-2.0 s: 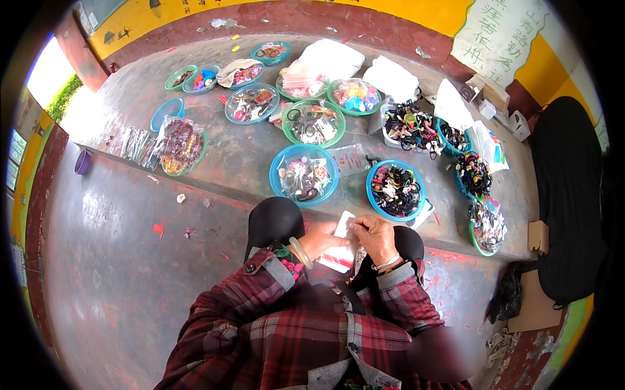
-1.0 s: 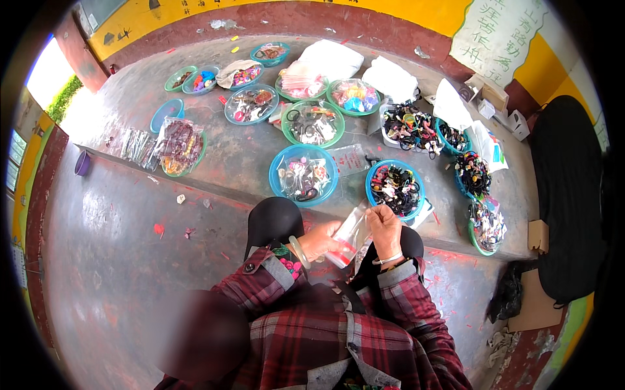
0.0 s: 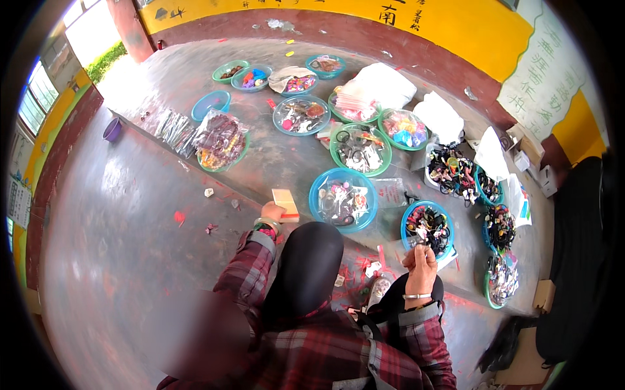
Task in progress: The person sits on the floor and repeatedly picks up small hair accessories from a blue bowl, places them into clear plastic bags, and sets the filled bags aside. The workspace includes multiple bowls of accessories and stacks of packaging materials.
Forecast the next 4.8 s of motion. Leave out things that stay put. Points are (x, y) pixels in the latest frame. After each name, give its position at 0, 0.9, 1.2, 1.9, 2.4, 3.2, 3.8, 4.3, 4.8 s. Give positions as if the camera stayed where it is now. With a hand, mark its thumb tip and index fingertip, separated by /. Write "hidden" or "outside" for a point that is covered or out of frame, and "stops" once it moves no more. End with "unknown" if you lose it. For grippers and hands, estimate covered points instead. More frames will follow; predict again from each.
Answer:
stack of clear zip bags with red stripe: (285, 205) (306, 196) stops
single small clear zip bag: (402, 255) (396, 251) (392, 254) (372, 262) (388, 246) (393, 243) (390, 245) stops
left hand: (283, 210)/(284, 203) (380, 247)/(380, 244) (379, 256)/(382, 256) (373, 240)/(373, 246) (382, 253)/(383, 256) (383, 267)/(383, 257) (377, 250)/(376, 251) (382, 257)/(383, 256) (381, 259)/(384, 260)
right hand: (421, 247)/(415, 253) (419, 245)/(415, 249) (414, 247)/(409, 253) (388, 261)/(383, 264) (399, 254)/(395, 256) (389, 256)/(378, 255) (391, 259)/(384, 262) (393, 259)/(390, 260) (390, 262)/(393, 264)

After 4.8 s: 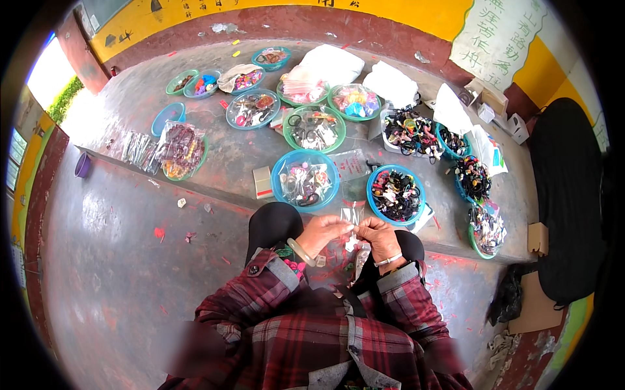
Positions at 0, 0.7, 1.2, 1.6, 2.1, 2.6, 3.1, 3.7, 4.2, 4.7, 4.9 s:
right hand: (357, 228)/(361, 230) (357, 226)/(359, 226) (354, 228)/(352, 227) (351, 230)/(350, 234) (351, 230)/(353, 233) (357, 228)/(362, 229) (348, 235)/(357, 222) (354, 230)/(354, 231) (350, 232)/(352, 234) (358, 229)/(360, 217) (357, 231)/(357, 220)

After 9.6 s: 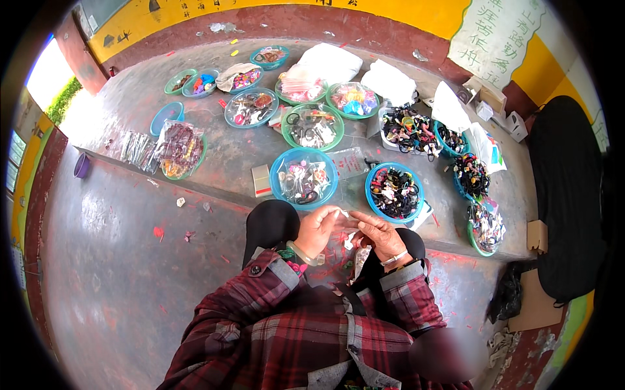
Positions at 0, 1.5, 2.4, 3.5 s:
single small clear zip bag: (344, 220) (346, 235) (334, 221) (338, 232)
left hand: (337, 215)/(342, 212) (345, 227)/(347, 221) (335, 215)/(336, 213) (343, 224)/(343, 223)
right hand: (363, 224)/(352, 216) (352, 237)/(350, 230) (389, 218)/(384, 207) (404, 206)/(404, 204)

